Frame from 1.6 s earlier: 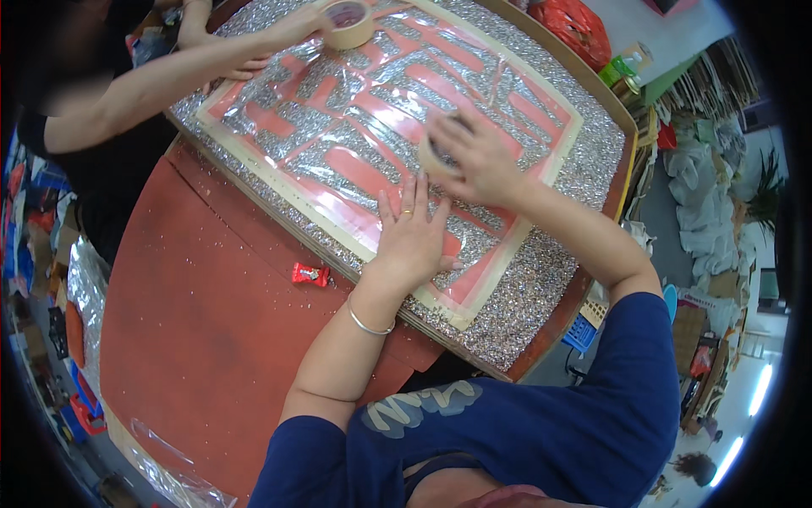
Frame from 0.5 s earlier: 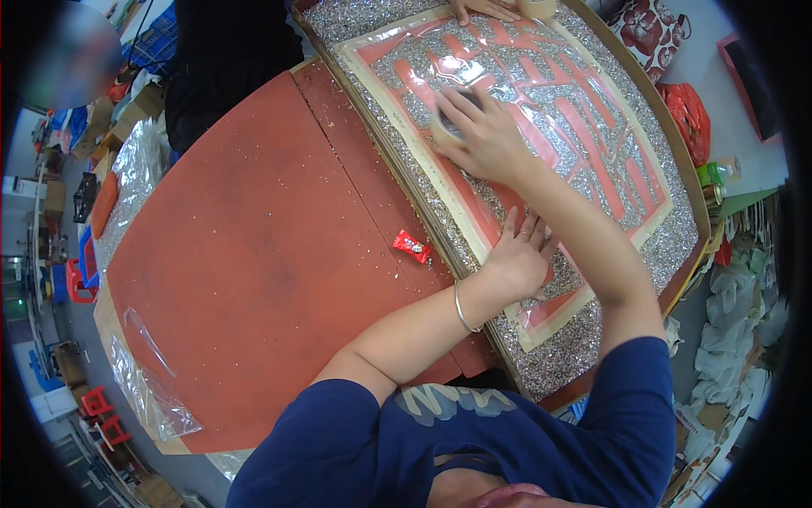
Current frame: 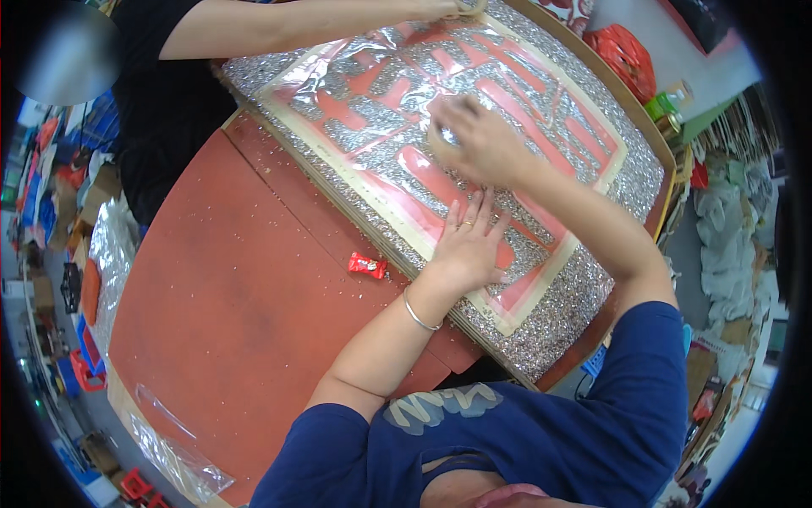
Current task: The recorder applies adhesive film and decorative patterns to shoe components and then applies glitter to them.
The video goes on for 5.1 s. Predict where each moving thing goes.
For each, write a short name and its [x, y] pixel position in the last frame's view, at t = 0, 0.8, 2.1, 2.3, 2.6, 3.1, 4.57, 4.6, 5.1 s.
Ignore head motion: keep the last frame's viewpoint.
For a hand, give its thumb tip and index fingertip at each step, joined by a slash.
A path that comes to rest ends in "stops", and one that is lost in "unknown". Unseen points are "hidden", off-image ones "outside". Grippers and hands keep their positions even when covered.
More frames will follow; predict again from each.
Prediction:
beige tape roll: [454, 133] [490, 232] [490, 237] [600, 161] [519, 246] [558, 173] [505, 48] [497, 51] [482, 58]
left hand: [502, 276]/[506, 209] [407, 186]/[386, 140] [442, 226]/[409, 158] [451, 223]/[422, 154] [446, 224]/[416, 158] [462, 231]/[448, 169] [476, 230]/[465, 179] [479, 229]/[469, 181] [505, 244]/[499, 194]
right hand: [446, 150]/[440, 126] [482, 260]/[471, 219] [478, 252]/[479, 229] [585, 168]/[593, 148] [510, 266]/[510, 237] [547, 186]/[553, 154] [488, 60]/[503, 34] [484, 63]/[497, 38] [473, 69]/[484, 45]

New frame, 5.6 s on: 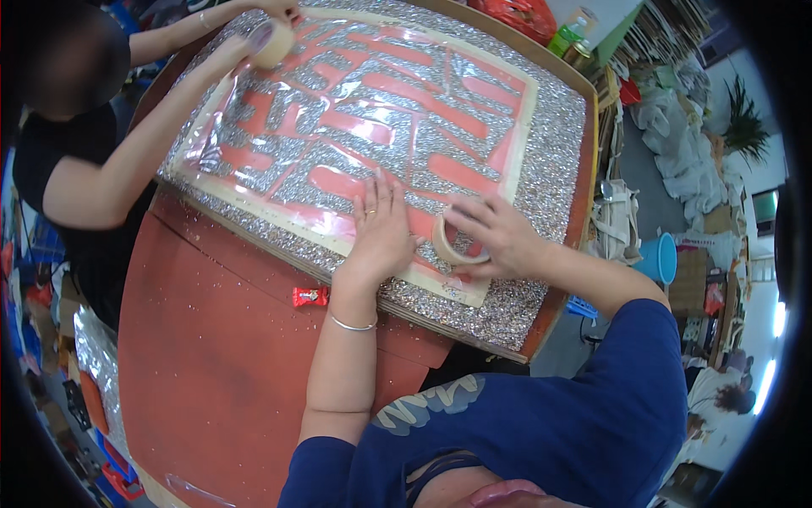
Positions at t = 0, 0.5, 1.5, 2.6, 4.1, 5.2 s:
beige tape roll: [461, 236] [430, 58] [565, 101] stops
clear film sheet with red pattern and taped border: [365, 133] [365, 133] [365, 133] [327, 148] [366, 127] [369, 125]
left hand: [418, 236]/[392, 179] [425, 253]/[427, 198] [434, 245]/[405, 189] [412, 55]/[412, 57] [373, 203]/[302, 198] [444, 211]/[407, 203]
right hand: [473, 243]/[456, 201] [416, 71]/[433, 39] [519, 101]/[526, 88] [444, 110]/[446, 72] [484, 70]/[489, 83] [490, 67]/[495, 78]

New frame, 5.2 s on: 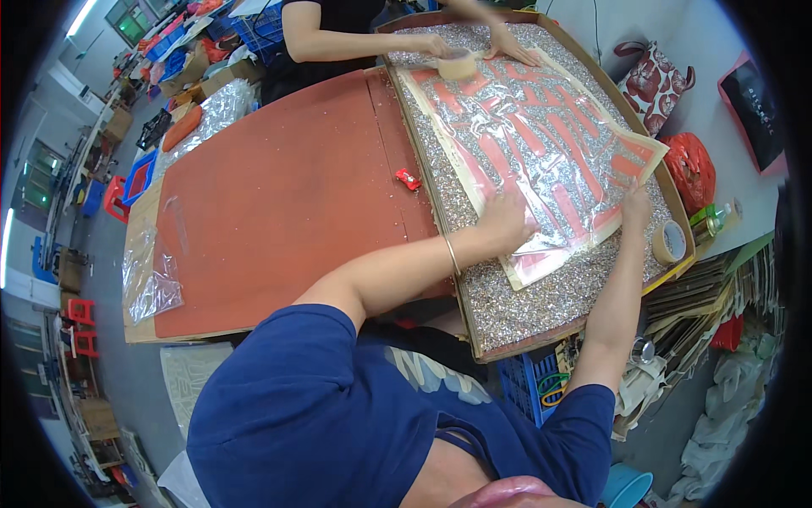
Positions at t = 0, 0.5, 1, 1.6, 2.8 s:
clear film sheet with red pattern and taped border: [533, 159] [530, 157] [532, 153] [544, 161] [566, 125]
left hand: [529, 228]/[513, 205] [535, 240]/[548, 230] [548, 257]/[563, 240] [493, 204]/[467, 169] [520, 201]/[494, 156]
right hand: [633, 177]/[633, 193] [631, 176]/[630, 186] [636, 176]/[636, 183] [643, 175]/[641, 184] [687, 105]/[685, 116]

